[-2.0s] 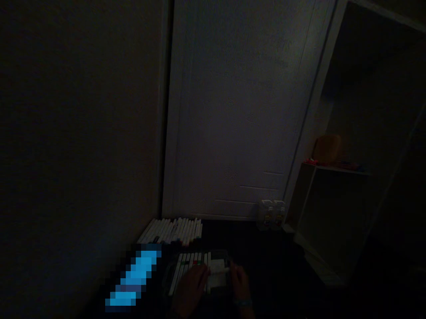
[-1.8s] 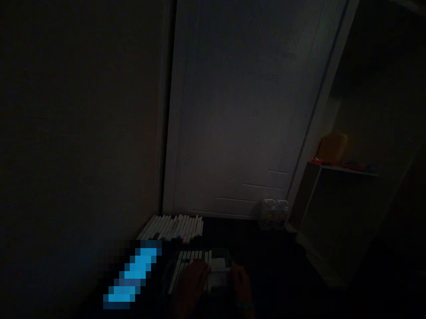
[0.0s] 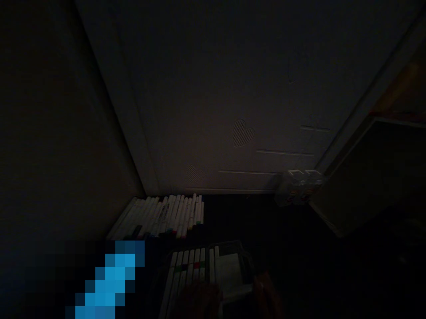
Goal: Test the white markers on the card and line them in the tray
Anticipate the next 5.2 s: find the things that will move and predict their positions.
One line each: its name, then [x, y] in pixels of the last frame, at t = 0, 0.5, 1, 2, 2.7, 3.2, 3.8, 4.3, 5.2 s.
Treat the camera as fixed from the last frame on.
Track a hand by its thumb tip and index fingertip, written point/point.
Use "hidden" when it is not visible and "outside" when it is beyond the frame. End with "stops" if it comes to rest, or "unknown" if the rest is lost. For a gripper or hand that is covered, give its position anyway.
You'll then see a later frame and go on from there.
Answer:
white marker: [236, 292] [236, 289] [234, 280] [232, 281] [235, 277] [235, 276] [235, 277] [235, 275] [239, 266]
right hand: [255, 287]/[252, 278] [253, 293]/[249, 280] [253, 273]/[247, 267] [253, 275]/[244, 272] [257, 276]/[247, 271] [257, 276]/[247, 272] [257, 273]/[247, 270] [256, 270]/[247, 271] [260, 265]/[254, 258]

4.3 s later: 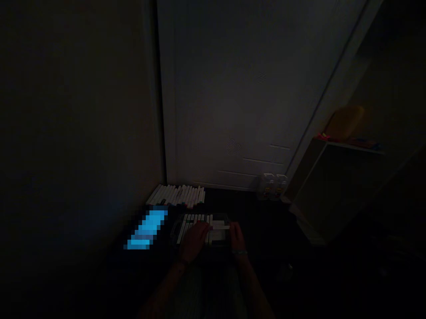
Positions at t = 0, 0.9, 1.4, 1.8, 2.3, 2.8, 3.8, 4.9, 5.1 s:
right hand: [233, 226]/[228, 229] [236, 225]/[233, 223] [235, 226]/[233, 225] [225, 230]/[224, 223] [223, 231]/[222, 224] [222, 231]/[221, 224] [218, 237]/[219, 229] [217, 236]/[219, 227] [216, 236]/[218, 226]

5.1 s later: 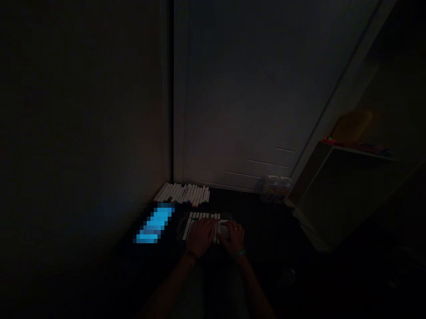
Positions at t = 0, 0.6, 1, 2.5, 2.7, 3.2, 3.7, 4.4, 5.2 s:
left hand: [214, 228]/[219, 221] [215, 231]/[221, 220] [216, 233]/[222, 219] [218, 230]/[223, 222] [217, 230]/[222, 221] [217, 231]/[222, 223] [208, 236]/[212, 222] [202, 233]/[204, 221] [202, 225]/[205, 216]

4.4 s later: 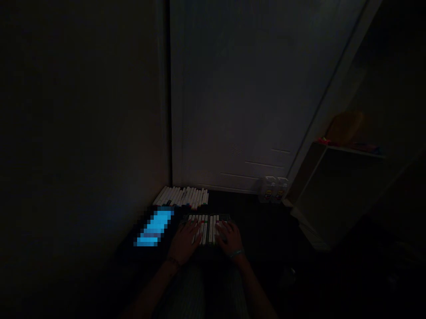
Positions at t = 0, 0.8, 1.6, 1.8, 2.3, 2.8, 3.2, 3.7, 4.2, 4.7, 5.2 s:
white marker: [208, 198] [208, 198] [211, 198] [213, 198] [213, 199] [222, 211] [233, 225] [234, 224] [228, 225] stops
left hand: [201, 235]/[203, 223] [201, 227]/[204, 218] [209, 204]/[210, 198] [209, 204]/[209, 199] [209, 204]/[212, 201] unknown
right hand: [219, 237]/[218, 226] [224, 231]/[223, 222] [229, 229]/[226, 224] [229, 229]/[226, 224] [229, 229]/[225, 226] [228, 228]/[225, 226] [232, 225]/[229, 224] [236, 225]/[235, 216] [229, 230]/[225, 222] [225, 230]/[224, 222] [226, 230]/[222, 223]

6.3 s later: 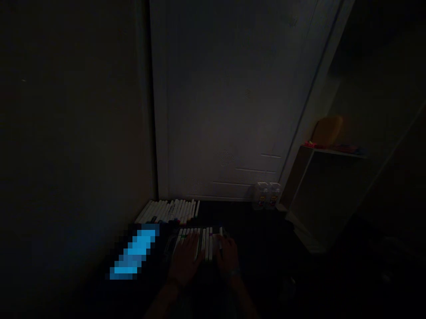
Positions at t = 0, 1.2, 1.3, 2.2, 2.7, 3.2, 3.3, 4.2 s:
left hand: [203, 251]/[202, 235] [215, 261]/[216, 238] [215, 261]/[216, 238] [207, 244]/[208, 230] [206, 245]/[211, 240] [208, 246]/[211, 241] [207, 245]/[210, 240] [201, 246]/[207, 239]
right hand: [220, 249]/[217, 235] [219, 244]/[216, 237] [219, 244]/[216, 238] [222, 243]/[217, 238] [224, 241]/[221, 242] [226, 240]/[223, 236] [227, 239]/[223, 237] [230, 238]/[226, 236]

